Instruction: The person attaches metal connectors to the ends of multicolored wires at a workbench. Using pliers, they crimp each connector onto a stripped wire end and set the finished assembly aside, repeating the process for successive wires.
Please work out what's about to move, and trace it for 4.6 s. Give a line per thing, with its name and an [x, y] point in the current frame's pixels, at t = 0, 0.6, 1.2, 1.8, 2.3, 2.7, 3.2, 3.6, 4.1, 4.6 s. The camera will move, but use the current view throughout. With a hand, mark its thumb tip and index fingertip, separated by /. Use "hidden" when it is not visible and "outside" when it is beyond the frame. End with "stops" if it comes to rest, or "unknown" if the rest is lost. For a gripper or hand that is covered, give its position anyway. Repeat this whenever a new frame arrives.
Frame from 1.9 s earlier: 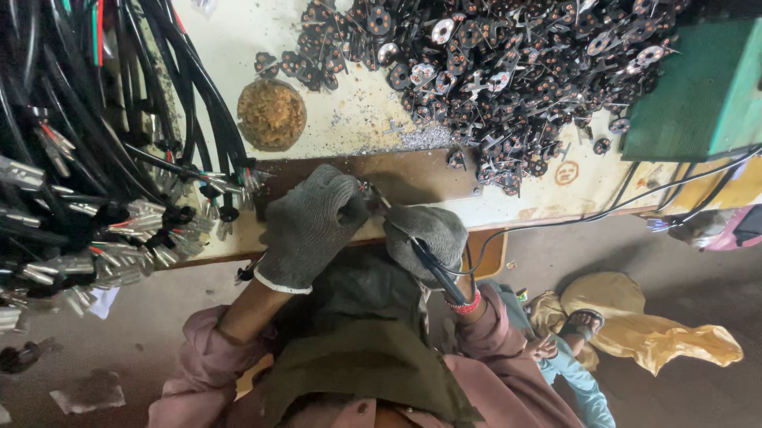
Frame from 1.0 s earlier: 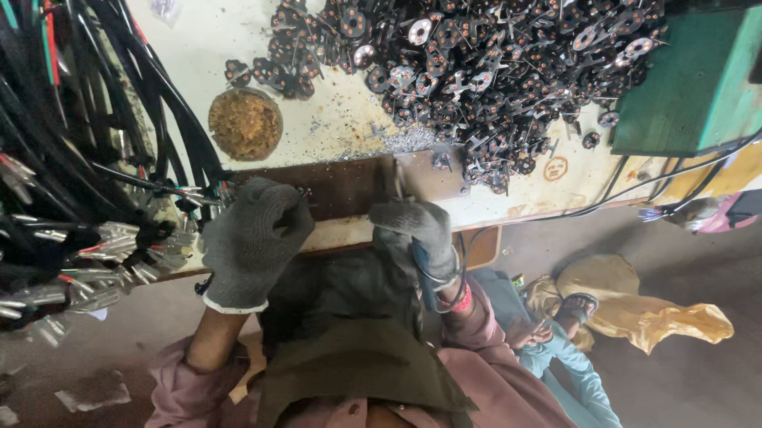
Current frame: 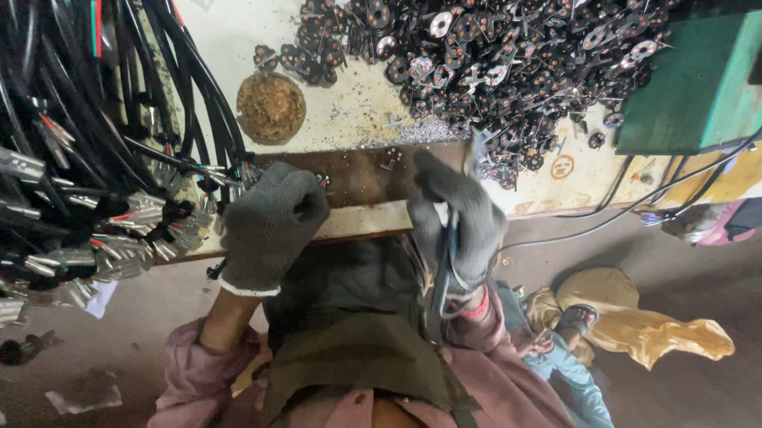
soldering iron with blue handle: [452, 232] [397, 235] [455, 227] [443, 216] [448, 219] [483, 232] [432, 222] [439, 225] [420, 238] [440, 231]
black cable with colored wires: [264, 224] [302, 225] [330, 205] hidden hidden hidden hidden hidden hidden hidden
black cable with colored wires: hidden hidden hidden hidden [95, 108] [370, 236] [340, 210] [349, 222] [347, 215] [347, 232]
small round connector disc: [321, 181] [364, 190] [403, 197] hidden hidden hidden hidden hidden hidden hidden
left hand: [314, 190]/[311, 194] [363, 210]/[355, 194] [335, 224]/[313, 208] [217, 106]/[171, 89] [151, 163]/[123, 115] [360, 249]/[365, 238] [346, 212]/[341, 206] [355, 221]/[352, 210] [351, 222]/[352, 211] [366, 230]/[364, 223]
right hand: [431, 205]/[437, 190] [388, 219]/[384, 209] [442, 201]/[437, 201] [429, 198]/[434, 184] [432, 193]/[432, 175] [436, 203]/[444, 190] [424, 196]/[436, 190] [387, 211]/[417, 185] [391, 218]/[402, 202] [395, 221]/[423, 195]

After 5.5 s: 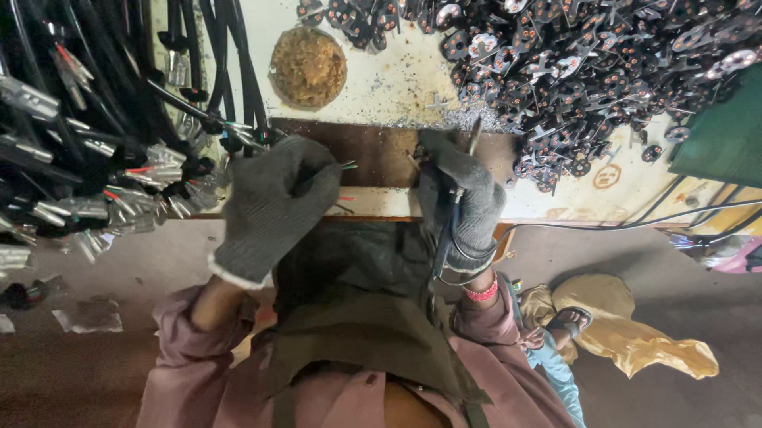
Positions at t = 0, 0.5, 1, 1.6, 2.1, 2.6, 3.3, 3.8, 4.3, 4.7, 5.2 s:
soldering iron with blue handle: [455, 202] [444, 241] [431, 238] [439, 235] [441, 239] [447, 228] [441, 227] [444, 232] [437, 235] stops
black cable with colored wires: [312, 182] [317, 198] [314, 198] [314, 196] [315, 195] [314, 194] [314, 192] [314, 192] [314, 193] [315, 192] [274, 193]
small round connector disc: [420, 155] [393, 158] [394, 158] [396, 158] [396, 158] [393, 156] [395, 156] [396, 157] [396, 159] [393, 160] [349, 159]
left hand: [332, 169]/[326, 161] [380, 172]/[378, 161] [385, 172]/[380, 164] [391, 174]/[388, 162] [387, 178]/[386, 165] [389, 177]/[383, 171] [388, 178]/[385, 167] [385, 178]/[381, 171] [382, 178]/[379, 173] [383, 173]/[380, 162] [346, 167]/[333, 172]
right hand: [432, 176]/[453, 160] [428, 206]/[432, 194] [414, 217]/[416, 207] [419, 212]/[422, 203] [421, 211]/[424, 203] [442, 199]/[440, 195] [444, 192]/[428, 193] [414, 208]/[429, 201] [402, 212]/[416, 201] [409, 206]/[419, 201] [396, 210]/[396, 177]

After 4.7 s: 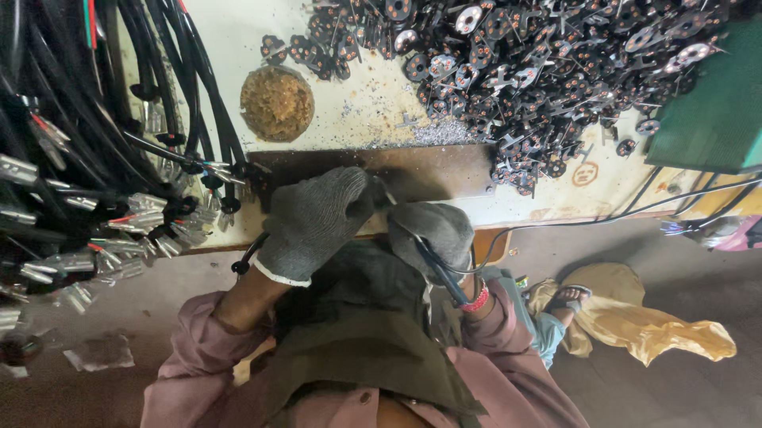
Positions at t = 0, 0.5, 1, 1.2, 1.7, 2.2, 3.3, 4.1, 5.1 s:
soldering iron with blue handle: [423, 246] [419, 251] [458, 225] [457, 268] [466, 259] [414, 221] [434, 227] [457, 222] [419, 225]
black cable with colored wires: [300, 218] [259, 224] [284, 221] [286, 223] [297, 224] [303, 217] [314, 229] [196, 170] [307, 223]
small round connector disc: [373, 180] [329, 183] [360, 185] [370, 192] [379, 192] hidden [361, 188] hidden [376, 190]
left hand: [365, 193]/[361, 182] [328, 191]/[316, 197] [355, 194]/[343, 199] [367, 201]/[360, 201] [374, 205]/[365, 208] [390, 209]/[377, 187] [355, 223]/[356, 208] [226, 129]/[228, 129] [366, 195]/[361, 186]
right hand: [395, 222]/[403, 217] [377, 231]/[373, 199] [434, 219]/[435, 227] [438, 233]/[442, 252] [431, 234]/[434, 228] [397, 190]/[400, 180] [386, 213]/[412, 184] [419, 197]/[446, 184] [392, 196]/[392, 174]

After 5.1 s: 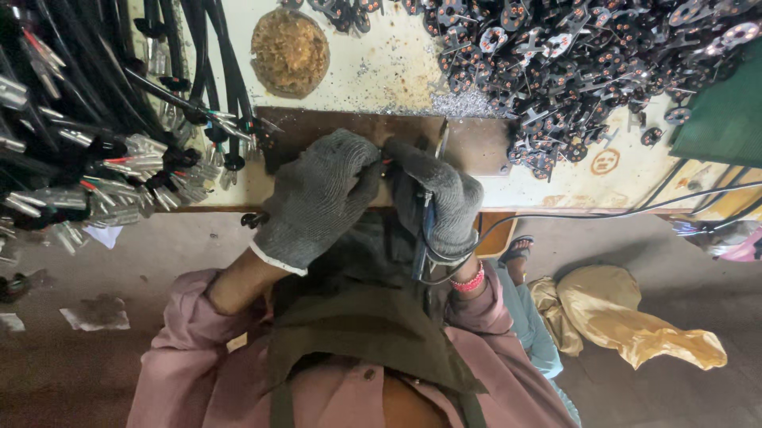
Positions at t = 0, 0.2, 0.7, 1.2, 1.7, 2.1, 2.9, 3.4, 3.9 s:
soldering iron with blue handle: [429, 202] [425, 199] [429, 194] [437, 227] [438, 222] [435, 221] [431, 225] [435, 223] [485, 215]
black cable with colored wires: [313, 190] [330, 202] [307, 192] [306, 192] [310, 194] [314, 193] [316, 195] [317, 194] [307, 190]
left hand: [377, 166]/[372, 155] [381, 187]/[378, 175] [374, 162]/[363, 158] [374, 167]/[364, 157] [379, 170]/[373, 161] [379, 171]/[371, 158] [379, 180]/[371, 165] [377, 180]/[371, 163] [369, 166]/[360, 156]
right hand: [403, 171]/[405, 146] [389, 183]/[402, 151] [385, 172]/[399, 146] [434, 203]/[431, 195] [413, 209]/[415, 198] [415, 207]/[421, 193] [435, 189]/[419, 202] [402, 207]/[411, 192] [465, 214]/[465, 189]

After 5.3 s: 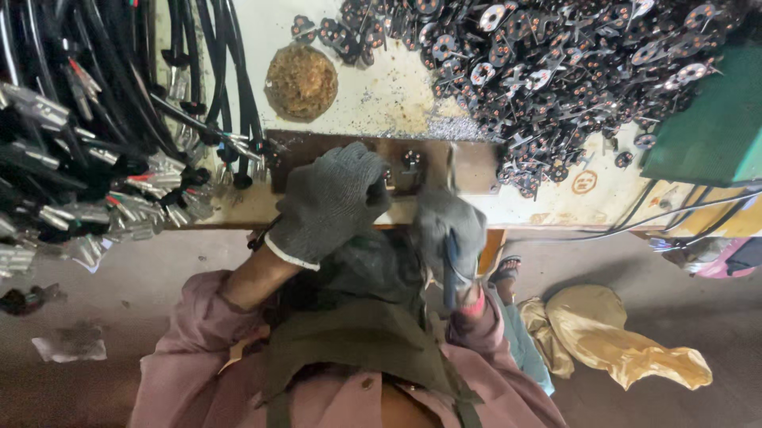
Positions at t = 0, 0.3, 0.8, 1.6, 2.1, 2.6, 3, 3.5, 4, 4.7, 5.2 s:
soldering iron with blue handle: [451, 234] [411, 222] [474, 219] [467, 205] [462, 208] [459, 207] [454, 202] [461, 249] [456, 226] [447, 226] [447, 231]
black cable with colored wires: hidden hidden hidden hidden hidden [91, 48] outside [258, 143] [352, 212] [347, 201] [343, 217]
small round connector disc: [386, 174] [389, 179] [395, 189] hidden hidden hidden hidden hidden hidden hidden hidden
left hand: [378, 189]/[372, 182] [386, 196]/[378, 176] [339, 222]/[348, 182] [231, 129]/[207, 127] [230, 131]/[187, 115] [137, 137]/[66, 73] [57, 83]/[28, 34] [302, 160]/[340, 166] [374, 211]/[372, 207] [369, 204]/[367, 190] [366, 213]/[366, 202]
right hand: [432, 217]/[430, 211] [405, 200]/[400, 184] [452, 184]/[444, 195] [449, 178]/[442, 189] [449, 177]/[445, 180] [441, 182]/[444, 173] [439, 181]/[441, 169] [438, 251]/[463, 183] [423, 199]/[438, 200] [396, 206]/[427, 192] [391, 212]/[409, 203]

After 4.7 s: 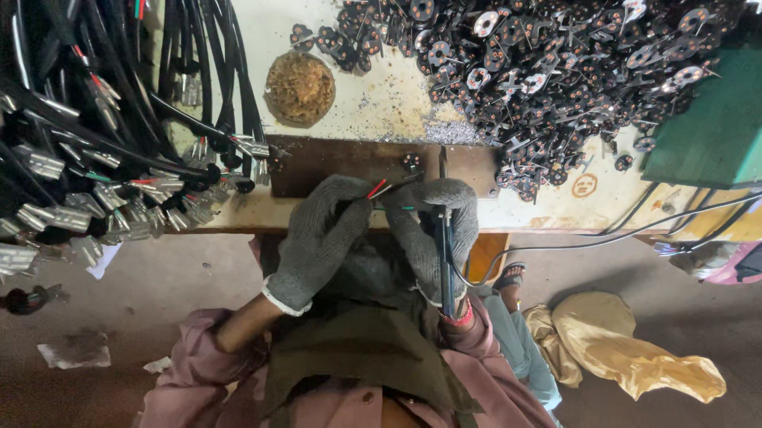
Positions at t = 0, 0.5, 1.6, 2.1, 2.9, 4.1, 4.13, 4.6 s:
soldering iron with blue handle: [445, 232] [446, 237] [444, 238] [447, 214] [451, 245] [424, 251] stops
black cable with colored wires: [345, 207] [341, 223] [337, 236] [231, 178] [298, 213] stops
small round connector disc: [412, 162] [412, 162] [412, 162] [412, 162] [379, 170] [382, 173] stops
left hand: [366, 210]/[365, 196] [364, 219]/[363, 207] [363, 236]/[364, 222] [277, 132]/[275, 138] [370, 195]/[364, 185] [374, 196]/[374, 179] [374, 196]/[374, 178] [375, 197]/[371, 186]
right hand: [394, 212]/[425, 197] [390, 218]/[407, 209] [392, 234]/[421, 206] [407, 192]/[441, 186] [410, 235]/[419, 207] [404, 227]/[407, 220] [405, 226]/[406, 220] [405, 227]/[417, 220]

